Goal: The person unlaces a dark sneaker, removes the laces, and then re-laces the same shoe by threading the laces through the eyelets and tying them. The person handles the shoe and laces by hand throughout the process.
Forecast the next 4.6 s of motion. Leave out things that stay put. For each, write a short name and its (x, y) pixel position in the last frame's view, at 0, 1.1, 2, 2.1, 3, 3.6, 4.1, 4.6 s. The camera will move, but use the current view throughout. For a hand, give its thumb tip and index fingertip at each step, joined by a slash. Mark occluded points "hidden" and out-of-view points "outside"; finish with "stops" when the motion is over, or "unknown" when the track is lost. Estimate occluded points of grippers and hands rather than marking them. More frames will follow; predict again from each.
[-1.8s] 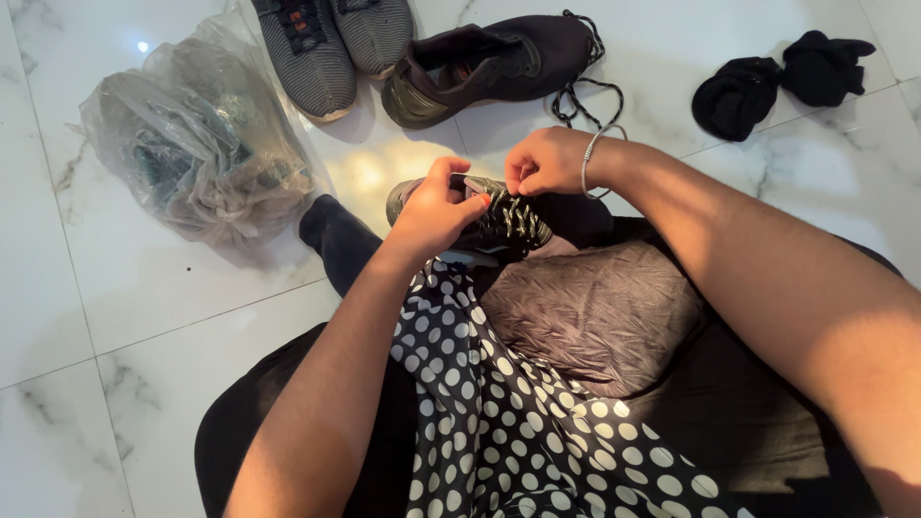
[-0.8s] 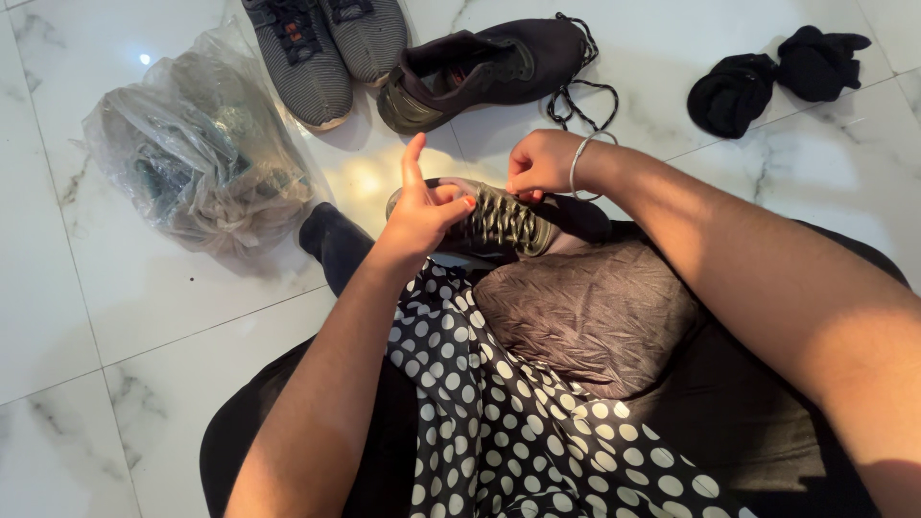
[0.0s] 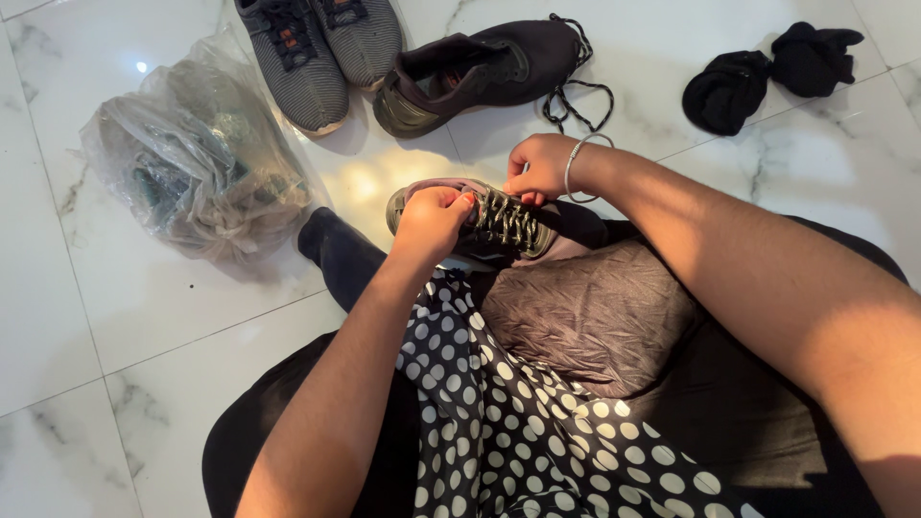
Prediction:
black sneaker with speckled laces: (498, 224) (492, 233) (475, 240) (474, 242) (462, 244) (495, 225) (501, 220) (428, 195)
left hand: (469, 198)/(467, 224) (468, 226)/(478, 203) (463, 222)/(482, 207) (462, 222)/(479, 207) (462, 200)/(484, 200) (475, 193)/(469, 214) (482, 198)/(479, 197) (398, 128)/(392, 150)
right hand: (506, 189)/(518, 193) (483, 214)/(473, 210) (474, 223)/(469, 222) (468, 225)/(468, 222) (475, 247)/(471, 230) (507, 147)/(515, 144) (524, 139)/(536, 134) (487, 163)/(493, 156)

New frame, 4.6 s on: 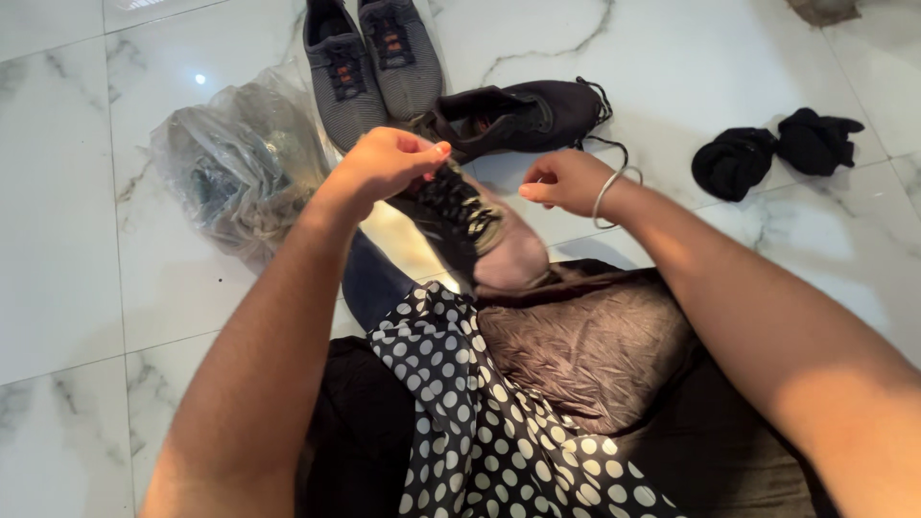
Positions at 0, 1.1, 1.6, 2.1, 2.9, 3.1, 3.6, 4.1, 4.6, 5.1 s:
black sneaker with speckled laces: (460, 216) (442, 198) (461, 185) (461, 185) (467, 53) (462, 45) (450, 29) (434, 2) (430, 46) (430, 46)
black sneaker without laces: (515, 118) (630, 139) (660, 115) (660, 115) (660, 115) (660, 115) (660, 115) (660, 115) (642, 130) (645, 131)
left hand: (442, 151)/(434, 170) (449, 142)/(439, 147) (414, 202)/(408, 193) (446, 239)/(436, 215) (416, 184)/(421, 178) (417, 184)/(422, 179) (416, 184)/(422, 181) (413, 182)/(419, 178) (414, 197)/(419, 191) (403, 208)/(409, 204)
right hand: (519, 193)/(525, 188) (611, 115)/(638, 95) (510, 195)/(523, 177) (501, 242)/(512, 235) (512, 95)/(513, 111) (504, 90)/(519, 96) (505, 95)/(535, 102) (499, 92)/(521, 79) (619, 120)/(638, 96) (614, 116)/(667, 85)

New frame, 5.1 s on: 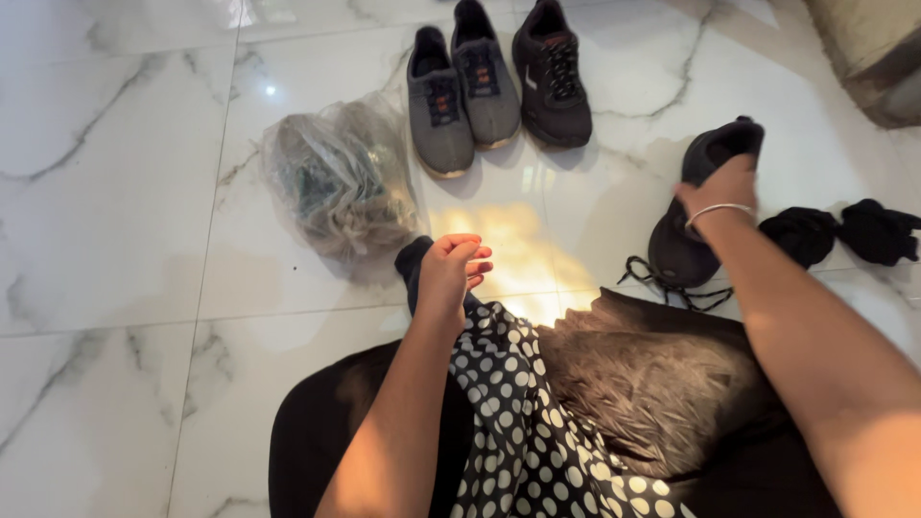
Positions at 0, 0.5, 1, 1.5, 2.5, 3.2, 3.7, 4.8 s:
black sneaker without laces: (702, 204) (670, 196) (573, 246) (533, 253) (477, 279) (512, 254) stops
left hand: (472, 243)/(476, 239) (448, 228)/(464, 249) (471, 237)/(477, 239) (524, 260)/(519, 252) (460, 337)/(460, 308) (443, 351)/(435, 338) (480, 317)/(473, 306) (503, 325)/(485, 322)
right hand: (677, 186)/(733, 165) (649, 180)/(657, 166) (549, 261)/(540, 246) (539, 275)/(524, 262) (607, 321)/(614, 299) (697, 323)/(704, 294) (585, 351)/(594, 337) (597, 340)/(602, 322)

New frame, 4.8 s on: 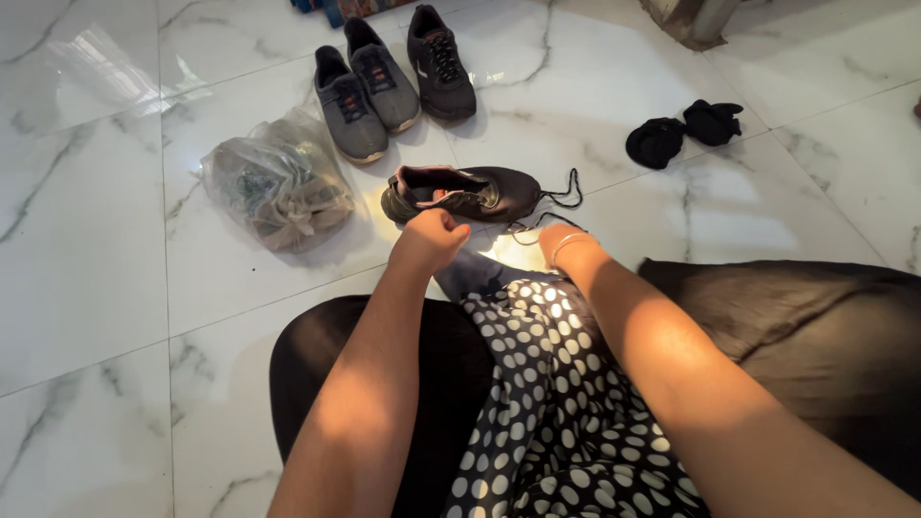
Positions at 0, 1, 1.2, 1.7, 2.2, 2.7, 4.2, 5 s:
black sneaker without laces: (463, 194) (463, 194) (463, 194) (463, 194) (463, 194) (463, 194) (464, 183) (555, 178)
black speckled shoelace: (554, 206) (554, 206) (554, 206) (554, 206) (554, 206) hidden (634, 215) (645, 220)
left hand: (467, 229)/(452, 237) (542, 279)/(503, 286) (540, 324)/(522, 303) (491, 206)/(482, 196) (463, 183)/(454, 175) (475, 192)/(482, 191) (480, 183)/(461, 169) (542, 187)/(539, 183)
right hand: (549, 260)/(551, 247) (587, 260)/(582, 250) (591, 252)/(597, 251) (607, 246)/(589, 249) (515, 215)/(503, 232) (656, 227)/(683, 228) (700, 206)/(688, 208) (679, 196)/(672, 188)

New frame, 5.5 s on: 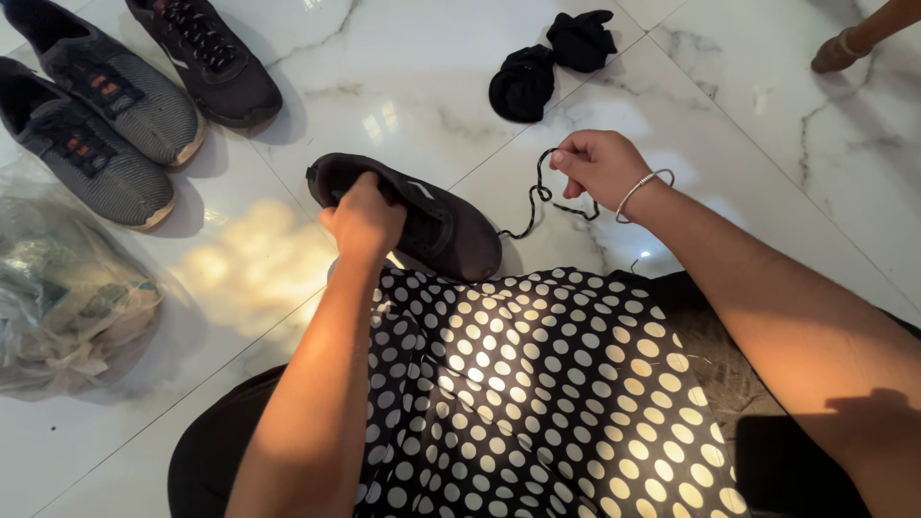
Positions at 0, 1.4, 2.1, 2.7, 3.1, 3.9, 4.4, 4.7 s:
black sneaker without laces: (410, 216) (450, 217) (420, 230) stops
black speckled shoelace: (543, 194) (530, 221) (514, 218) (548, 184) (559, 137) (630, 127) (499, 205) (499, 200)
left hand: (397, 209)/(384, 193) (420, 223)/(424, 176) (512, 200)/(512, 221) (528, 216)/(533, 252) (495, 183)/(505, 231) (450, 184)/(450, 231) (454, 191)/(474, 205) (489, 205)/(502, 231)
right hand: (556, 159)/(559, 170) (521, 222)/(532, 225) (513, 198)/(525, 229) (592, 99)/(574, 118) (631, 54)/(621, 80) (799, 60)/(779, 68) (519, 185)/(511, 203) (511, 174)/(498, 192)

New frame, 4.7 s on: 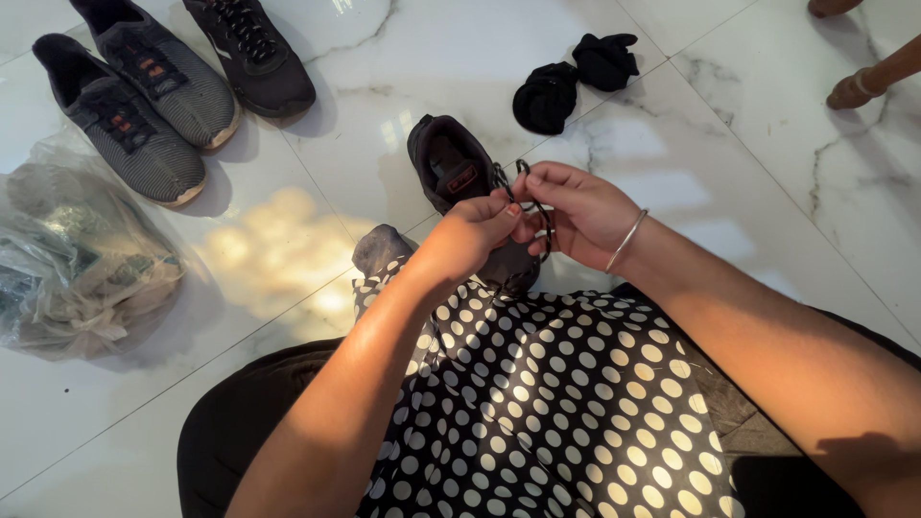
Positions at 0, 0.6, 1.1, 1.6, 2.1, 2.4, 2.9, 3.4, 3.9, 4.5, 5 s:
black speckled shoelace: (524, 199) (546, 190) (581, 155) (577, 196) (561, 205) (556, 262) (536, 214) (525, 212) (511, 211) (508, 212) (503, 210)
left hand: (512, 204)/(522, 230) (526, 217)/(519, 259) (494, 189)/(506, 227) (501, 205)/(497, 246) (514, 219)/(514, 248) (509, 221)/(508, 240) (493, 201)/(491, 191) (511, 204)/(509, 199) (474, 184)/(477, 185) (473, 187)/(476, 189) (465, 187)/(456, 175)
right hand: (535, 176)/(522, 192) (571, 139)/(557, 154) (651, 91)/(636, 102) (596, 191)/(607, 171) (506, 218)/(494, 228) (504, 222)/(494, 230) (529, 183)/(524, 208) (520, 193)/(516, 212) (512, 204)/(513, 225) stops

